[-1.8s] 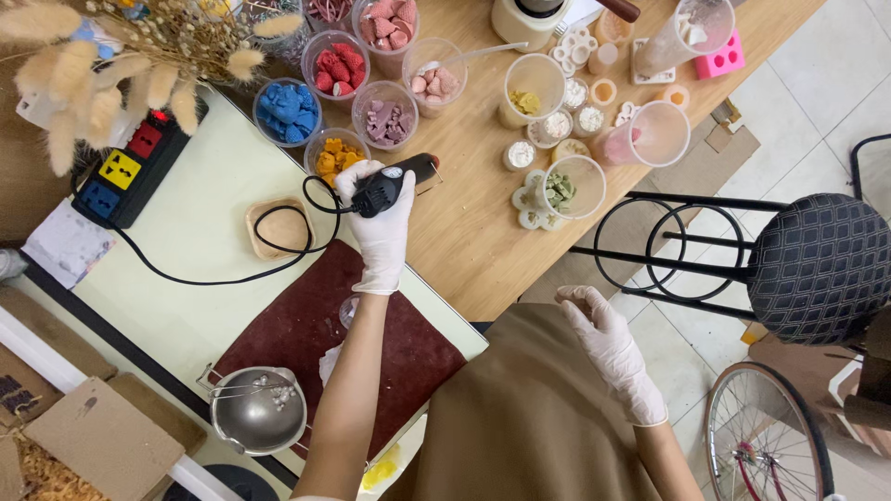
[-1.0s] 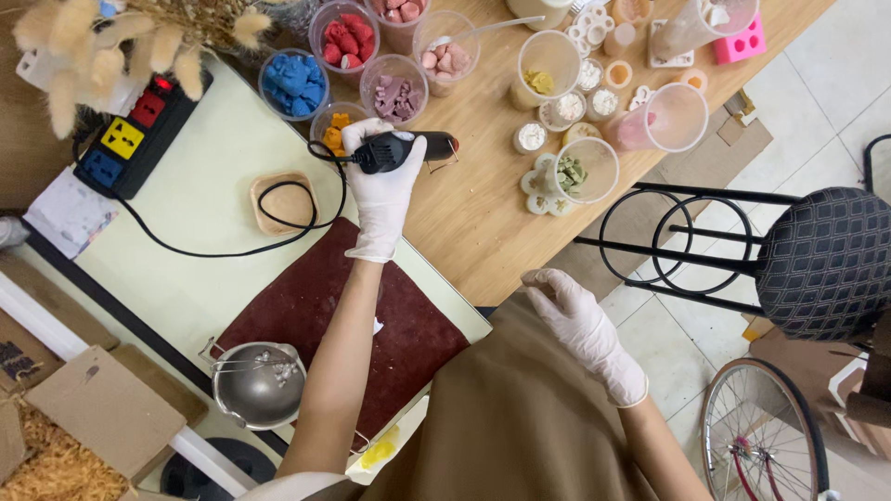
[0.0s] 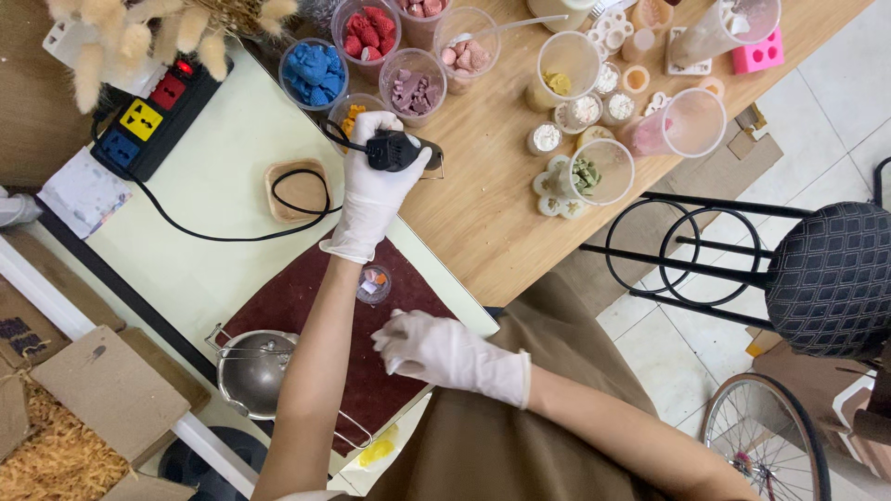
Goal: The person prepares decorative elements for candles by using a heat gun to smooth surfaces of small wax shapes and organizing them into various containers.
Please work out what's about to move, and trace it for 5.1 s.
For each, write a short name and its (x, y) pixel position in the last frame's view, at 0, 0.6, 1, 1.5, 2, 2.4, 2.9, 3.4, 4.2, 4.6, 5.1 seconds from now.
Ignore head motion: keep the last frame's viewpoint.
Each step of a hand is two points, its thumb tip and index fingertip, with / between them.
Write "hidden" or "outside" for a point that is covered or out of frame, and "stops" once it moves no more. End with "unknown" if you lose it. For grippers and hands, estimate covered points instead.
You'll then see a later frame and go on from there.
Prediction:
black heat gun with red nozzle: (401, 152) (395, 151) (393, 142) (392, 137) (404, 140) (417, 121) (408, 123) (404, 119) (432, 123) (432, 115) (445, 108)
crumpled white tissue: (394, 362) (528, 222) (558, 199) (559, 190) (559, 191) (565, 189) (565, 196) (568, 196) (577, 194) (581, 196) (588, 200)
left hand: (431, 156)/(398, 127) (421, 150)/(387, 128) (416, 142)/(380, 121) (415, 134)/(377, 115) (427, 148)/(402, 118) (430, 135)/(413, 101) (429, 137)/(406, 104) (430, 124)/(398, 97) (452, 117)/(414, 101) (452, 111)/(415, 96) (464, 101)/(427, 84)
right hand: (396, 371)/(391, 362) (510, 272)/(504, 262) (518, 260)/(510, 251) (515, 254)/(506, 241) (516, 253)/(504, 242) stops

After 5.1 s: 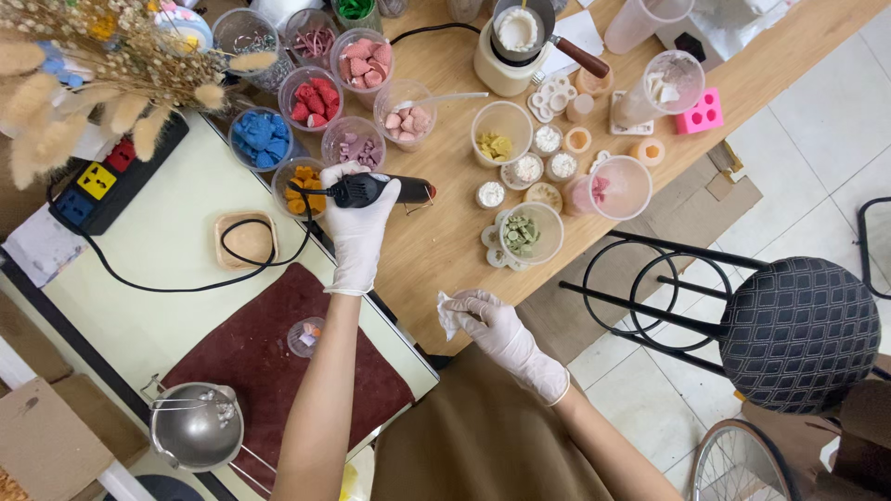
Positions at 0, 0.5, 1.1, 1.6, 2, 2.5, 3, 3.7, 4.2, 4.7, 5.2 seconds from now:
black heat gun with red nozzle: (379, 191) (384, 190) (383, 190) (349, 223) (331, 228) (310, 245) (261, 260) (299, 280) (317, 293) (317, 296) (304, 299)
crumpled white tissue: (448, 315) (447, 320) (447, 318) (438, 188) (455, 157) (430, 174) (375, 262) (427, 218) (461, 315) (427, 248) (470, 328)
left hand: (398, 184)/(360, 171) (404, 184)/(365, 171) (403, 185)/(367, 172) (376, 223)/(334, 207) (358, 231)/(309, 216) (337, 246)/(282, 236) (286, 259)/(223, 253) (327, 279)/(272, 268) (345, 288)/(296, 269) (343, 294)/(293, 284) (331, 296)/(281, 284)
right hand: (461, 319)/(448, 306) (460, 323)/(449, 311) (457, 323)/(448, 310) (429, 223)/(432, 187) (439, 197)/(449, 159) (420, 204)/(421, 176) (402, 286)/(377, 274) (436, 225)/(419, 221) (481, 321)/(457, 320) (432, 254)/(423, 246) (488, 329)/(468, 327)

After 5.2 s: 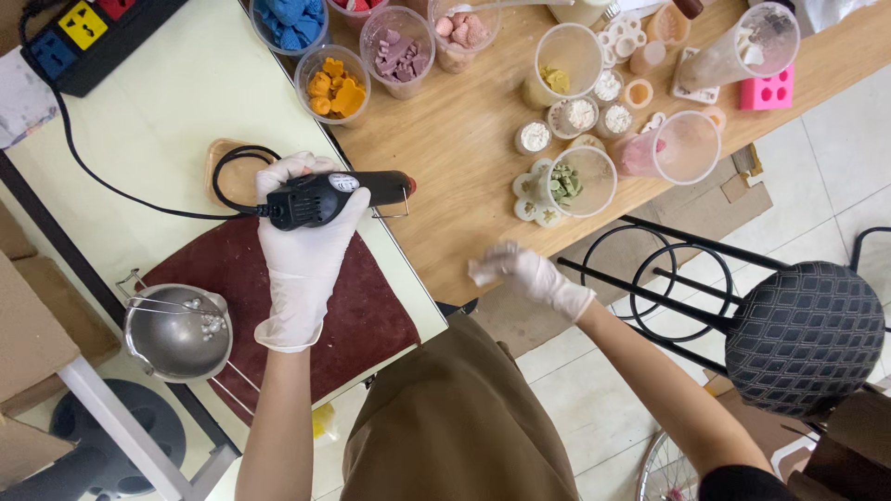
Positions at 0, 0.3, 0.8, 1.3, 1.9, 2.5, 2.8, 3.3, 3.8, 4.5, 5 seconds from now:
black heat gun with red nozzle: (336, 195) (338, 185) (357, 154) (354, 160) (374, 185) (342, 197) (275, 199) (228, 225) (221, 308) (191, 306) (207, 295)
crumpled white tissue: (482, 271) (396, 166) (465, 302) (457, 281) (484, 149) (462, 175) (442, 235) (446, 220) stops
clear cup of green wax shapes: (576, 182) (576, 182) (576, 182) (576, 182) (576, 182) (576, 182) (576, 182) (571, 187) (504, 158) (359, 140) (361, 142)
left hand: (365, 199)/(312, 171) (375, 188)/(328, 145) (394, 164)/(355, 111) (394, 170)/(358, 118) (403, 192)/(364, 139) (363, 173)/(316, 137) (266, 169)/(186, 138) (186, 201)/(82, 180) (120, 306)/(66, 273) (64, 321)/(14, 271) (79, 303)/(36, 253)
right hand: (496, 277)/(477, 271) (408, 173)/(392, 163) (478, 312)/(459, 311) (486, 294)/(452, 279) (486, 168)/(492, 152) (469, 190)/(461, 173) (459, 251)/(436, 233) (537, 231)/(611, 144) (498, 198)/(517, 101) (359, 181)/(369, 93) (442, 135)/(477, 22)

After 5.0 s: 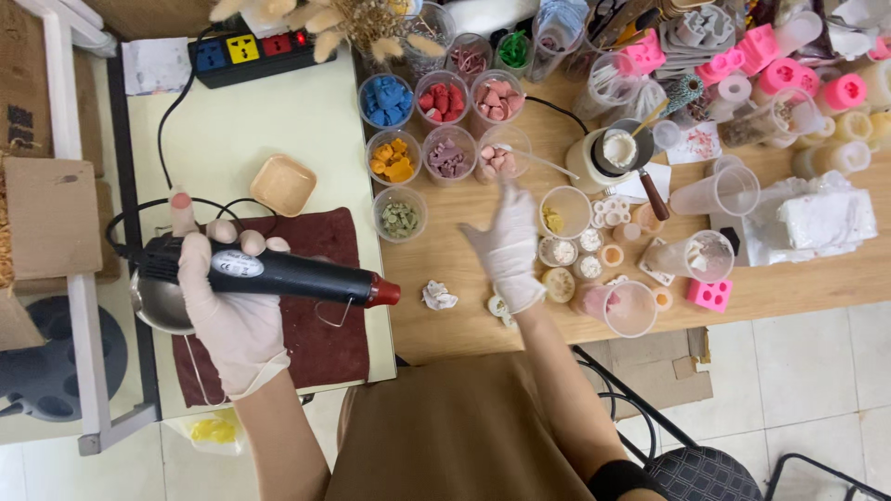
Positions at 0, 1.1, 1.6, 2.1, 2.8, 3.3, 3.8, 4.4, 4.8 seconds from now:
black heat gun with red nozzle: (265, 273) (269, 286) (266, 284) (296, 257) (290, 277) (282, 291) (302, 281) (272, 158) outside
clear cup of yellow wax shapes: (562, 213) (455, 208) stops
clear cup with a few pink wax shapes: (621, 306) (621, 306) (621, 306) (615, 304) (524, 211) (499, 204) (501, 204) (503, 221) (503, 221)
left hand: (193, 243)/(179, 202) (197, 260)/(180, 215) (192, 258)/(184, 221) (244, 229)/(238, 200) (227, 245)/(223, 215) (219, 262)/(209, 232) (242, 250)/(240, 235) (236, 68)/(211, 40) outside
right hand: (459, 231)/(510, 170) (440, 235)/(480, 178) (459, 256)/(511, 189) (584, 324)/(654, 297) (501, 234)/(552, 190) (478, 228)/(527, 183) (483, 231)/(540, 183) (525, 298)/(547, 271) (539, 317)/(551, 291)

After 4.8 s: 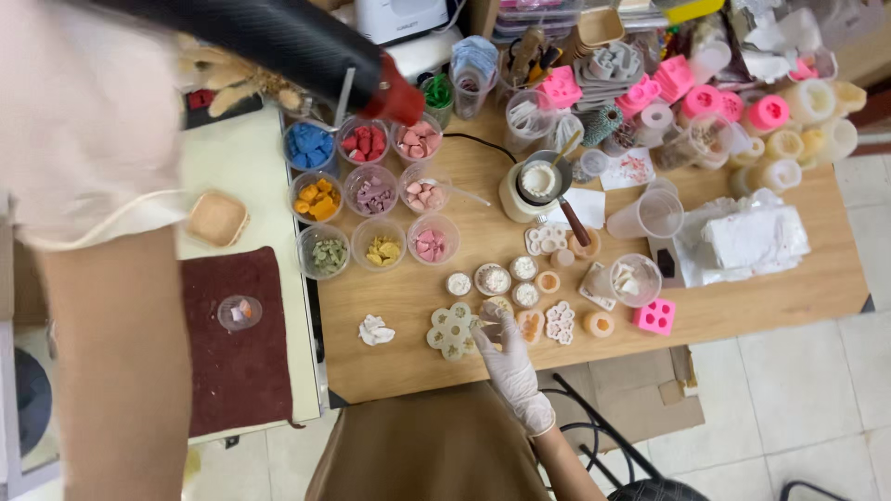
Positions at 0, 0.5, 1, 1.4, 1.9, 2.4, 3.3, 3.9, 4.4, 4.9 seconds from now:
black heat gun with red nozzle: (285, 35) (427, 55) (471, 90) (470, 108) (468, 108) (454, 109) (462, 147) (469, 149) (473, 156) (473, 159)
left hand: outside outside (480, 53)/(453, 47) (478, 69)/(451, 63) (478, 75)/(449, 59) (428, 61)/(432, 56) (474, 119)/(447, 105) (483, 123)/(461, 109) (489, 129)/(469, 118) (489, 136)/(470, 125)
right hand: (473, 332)/(486, 306) (497, 359)/(509, 338) (512, 328)/(517, 308) (519, 332)/(522, 312) (514, 324)/(515, 308) (512, 317)/(512, 305) (515, 308)/(514, 295) (356, 361)/(346, 333) (377, 354)/(368, 343) (377, 350)/(374, 335)

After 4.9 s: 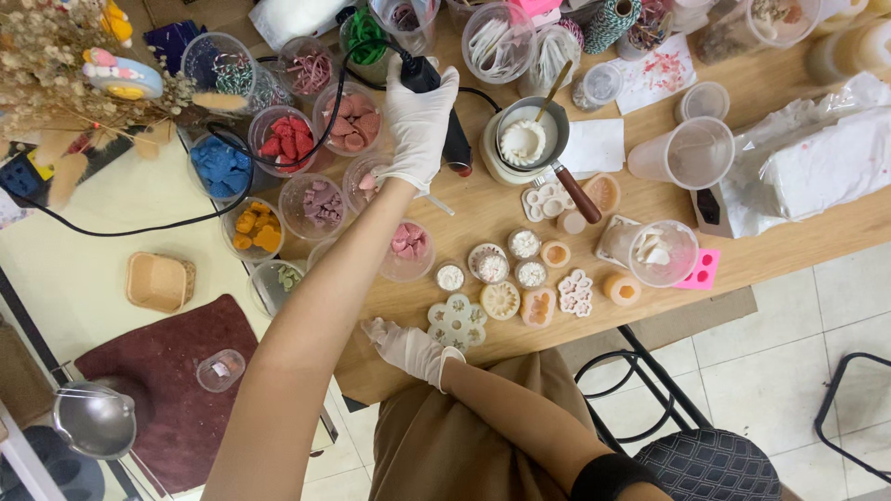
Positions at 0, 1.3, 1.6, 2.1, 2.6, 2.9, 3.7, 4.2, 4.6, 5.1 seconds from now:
black heat gun with red nozzle: (439, 111) (433, 114) (420, 93) (406, 80) (407, 75) (431, 76) (412, 71) (401, 70) (404, 68) (402, 52)
crumpled white tissue: (372, 328) (506, 201) (478, 199) (460, 153) (465, 188) (459, 181) (470, 121) (490, 194) (486, 189) (462, 160)
left hand: (454, 72)/(425, 58) (446, 72)/(417, 57) (423, 50)/(402, 39) (405, 40)/(383, 28) (409, 30)/(387, 21) (444, 34)/(414, 23) (425, 32)/(397, 25) (405, 27)/(378, 16) (419, 27)/(389, 18) (427, 21)/(402, 12)
right hand: (380, 341)/(375, 323) (498, 200)/(497, 196) (476, 198)/(474, 192) (471, 180)/(456, 151) (476, 221)/(460, 188) (470, 212)/(453, 181) (461, 152)/(464, 119) (489, 224)/(488, 190) (482, 218)/(482, 184) (470, 191)/(459, 157)

